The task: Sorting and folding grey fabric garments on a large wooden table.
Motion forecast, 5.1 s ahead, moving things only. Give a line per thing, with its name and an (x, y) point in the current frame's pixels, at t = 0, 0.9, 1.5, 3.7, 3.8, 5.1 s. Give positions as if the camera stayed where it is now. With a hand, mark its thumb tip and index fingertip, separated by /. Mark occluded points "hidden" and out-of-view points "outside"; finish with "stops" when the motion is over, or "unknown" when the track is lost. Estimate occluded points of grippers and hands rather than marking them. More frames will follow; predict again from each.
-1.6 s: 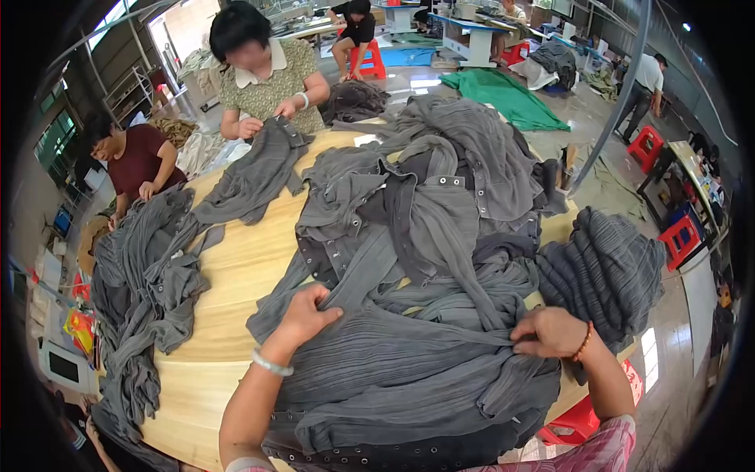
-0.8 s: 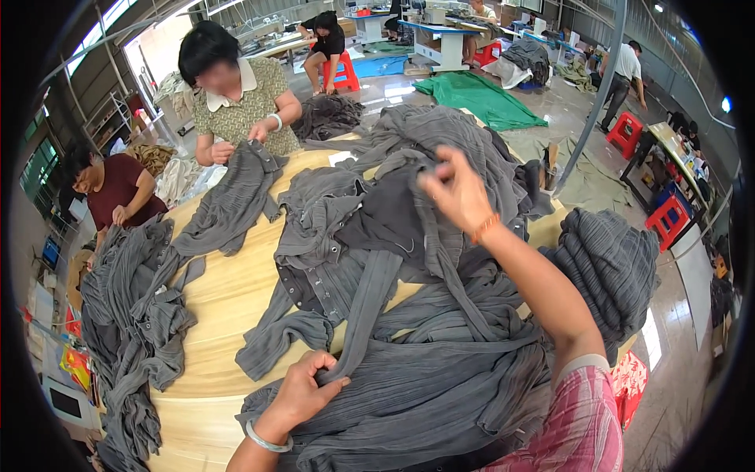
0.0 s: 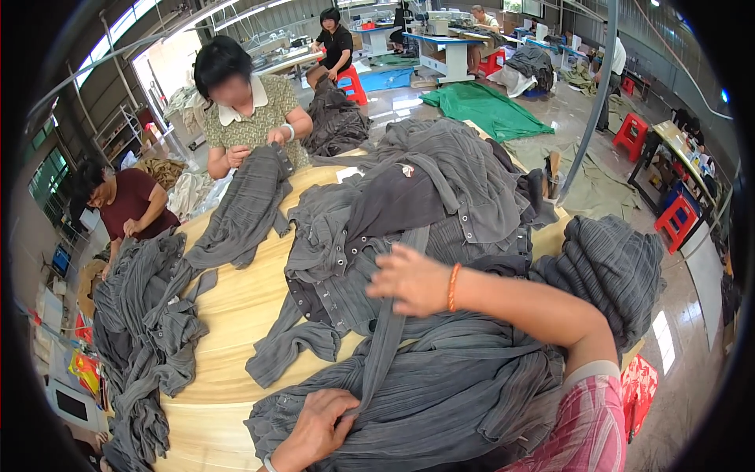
grey ribbed long-sleeve cardigan: (431, 395) (428, 403) (462, 389) (404, 411) (398, 415) (416, 413)
left hand: (352, 418)/(356, 403) (336, 418)/(344, 407) (322, 420)/(330, 412) (299, 464)/(282, 446) (296, 463)/(277, 445) (260, 469)/(250, 454)
right hand: (393, 305)/(371, 290) (609, 222)/(602, 211) (640, 227)/(641, 219) (446, 417)/(433, 394) (448, 419)/(437, 392) (278, 444)/(256, 415)

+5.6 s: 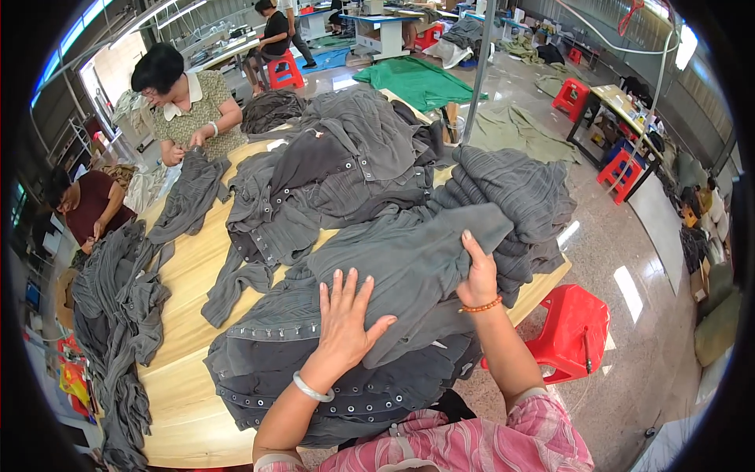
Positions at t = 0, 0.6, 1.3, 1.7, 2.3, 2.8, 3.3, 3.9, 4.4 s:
grey ribbed long-sleeve cardigan: (407, 277) (396, 294) (406, 290) (407, 283) (443, 206) (521, 187) (524, 185) (510, 183) (513, 181)
left hand: (388, 321)/(365, 278) (323, 316)/(315, 299) (361, 290)/(363, 279) (381, 280)/(382, 269) (390, 206)/(397, 184) (501, 173)/(501, 170) (509, 184)/(496, 175) (449, 291)/(438, 266) (472, 281)/(461, 237)
right hand: (464, 234)/(459, 222) (411, 299)/(408, 270) (467, 285)/(462, 272) (391, 351)/(379, 326) (455, 245)/(443, 209) (533, 185)/(530, 163) (576, 158)/(577, 146) (511, 181)/(504, 167) (521, 178)/(513, 165)

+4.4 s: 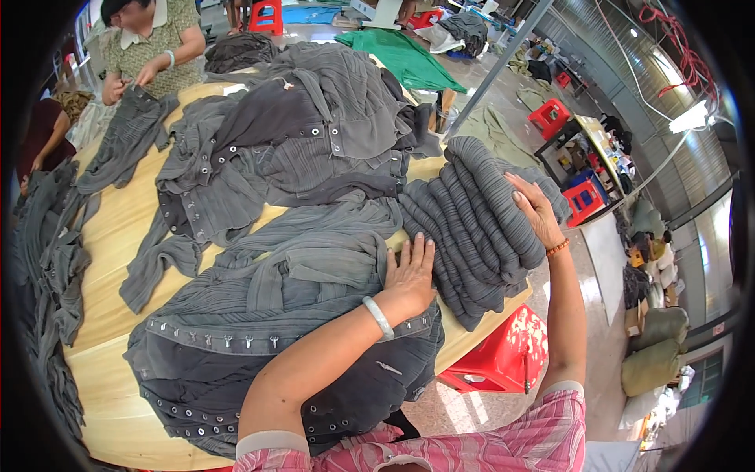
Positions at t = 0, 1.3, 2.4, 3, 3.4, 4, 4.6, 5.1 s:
grey ribbed cardigan with hooks and eyelets: (277, 336) (277, 336) (277, 336) (277, 336) (277, 336) (277, 336) (266, 346) (278, 357)
left hand: (432, 291)/(428, 240) (415, 233)/(401, 218) (420, 264)/(428, 233) (437, 267)/(467, 237) (440, 273)/(477, 243) (332, 325)/(333, 279) (172, 342)/(164, 306) (169, 379)/(165, 374)

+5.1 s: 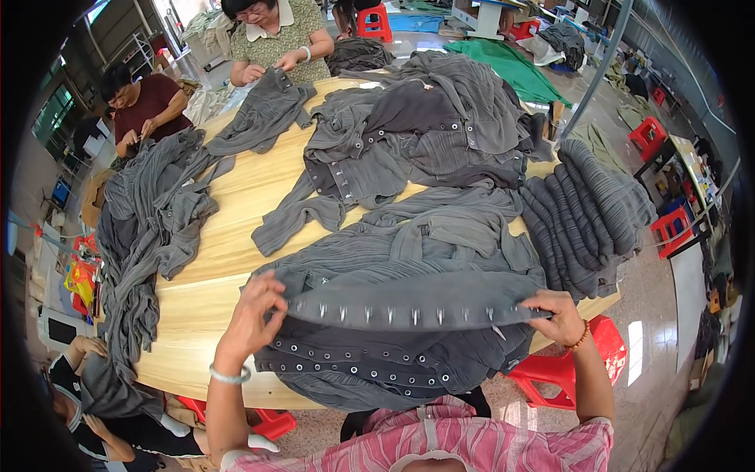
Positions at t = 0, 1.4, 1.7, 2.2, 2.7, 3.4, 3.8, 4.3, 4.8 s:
grey ribbed cardigan with hooks and eyelets: (401, 307) (409, 306) (412, 275) (421, 284) (402, 286) (428, 284) (421, 266) (390, 273) (388, 270)
left hand: (282, 315)/(281, 309) (339, 371)/(349, 336) (324, 328)/(322, 314) (301, 309)/(294, 267) (241, 292)/(246, 271) (357, 205)/(362, 195) (339, 185)/(346, 173) (310, 337)/(293, 316) (286, 302)/(286, 297)
right hand: (526, 322)/(521, 308) (481, 270)/(483, 249) (530, 172)/(509, 159) (493, 214)/(490, 190) (518, 277)/(519, 270) (532, 254)/(531, 245) (498, 210)/(495, 194) (519, 295)/(513, 278) (524, 274)/(515, 265)

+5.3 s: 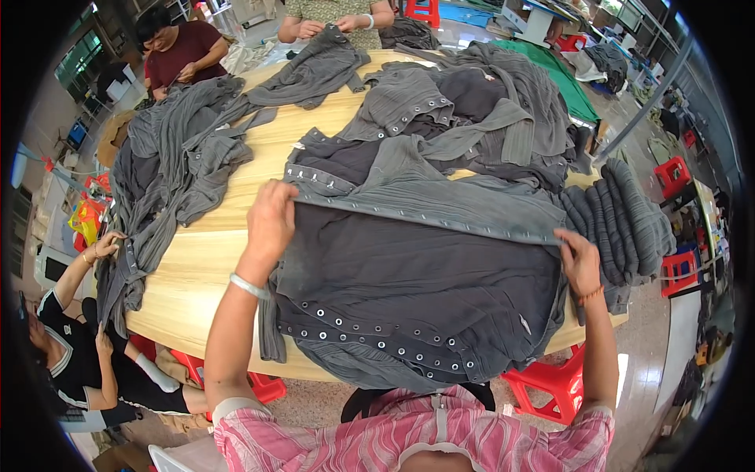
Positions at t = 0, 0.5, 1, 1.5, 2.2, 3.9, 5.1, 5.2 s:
grey ribbed cardigan with hooks and eyelets: (419, 242) (442, 237) (455, 240) (444, 247) (463, 254) (435, 267) (458, 259) (455, 259)
left hand: (286, 202)/(290, 195) (282, 241)/(290, 233) (279, 265)/(287, 257) (380, 180)/(364, 165) (418, 181)/(433, 167) (298, 311)/(307, 303) (294, 249)/(294, 244) (295, 250)/(294, 245)
right hand: (566, 244)/(559, 231) (574, 250)/(566, 234) (559, 292)/(553, 281) (542, 221)/(546, 209) (550, 214)/(548, 204) (498, 379)/(493, 367) (575, 273)/(570, 275) (572, 272)/(568, 274)

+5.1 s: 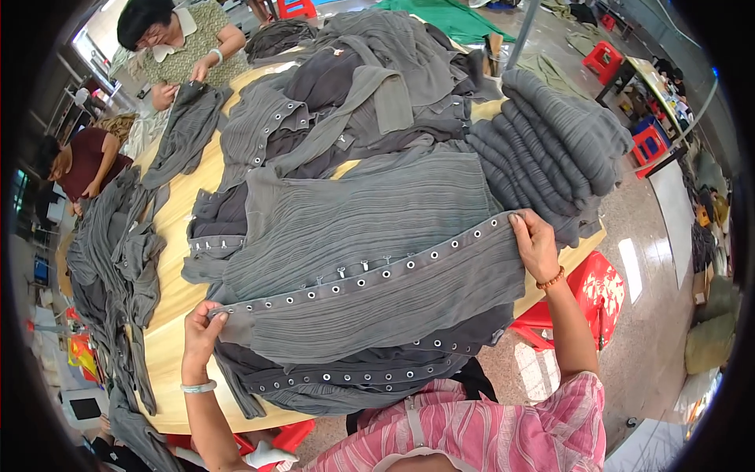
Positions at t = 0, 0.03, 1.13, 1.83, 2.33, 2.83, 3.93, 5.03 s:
grey ribbed cardigan with hooks and eyelets: (366, 265) (363, 266) (380, 263) (373, 245) (340, 266) (344, 262) (322, 253) (341, 285)
left hand: (223, 316)/(221, 312) (224, 317)/(222, 313) (470, 313)/(463, 253) (410, 203)/(416, 193) (436, 202)/(437, 189) (334, 345)/(310, 298) (266, 310)/(267, 296) (319, 370)/(318, 339)
right hand: (514, 218)/(510, 221) (511, 218)/(508, 221) (498, 271)/(493, 260) (435, 307)/(430, 274) (339, 307)/(326, 271) (333, 310)/(317, 287) (345, 306)/(333, 272) (465, 358)/(458, 338)

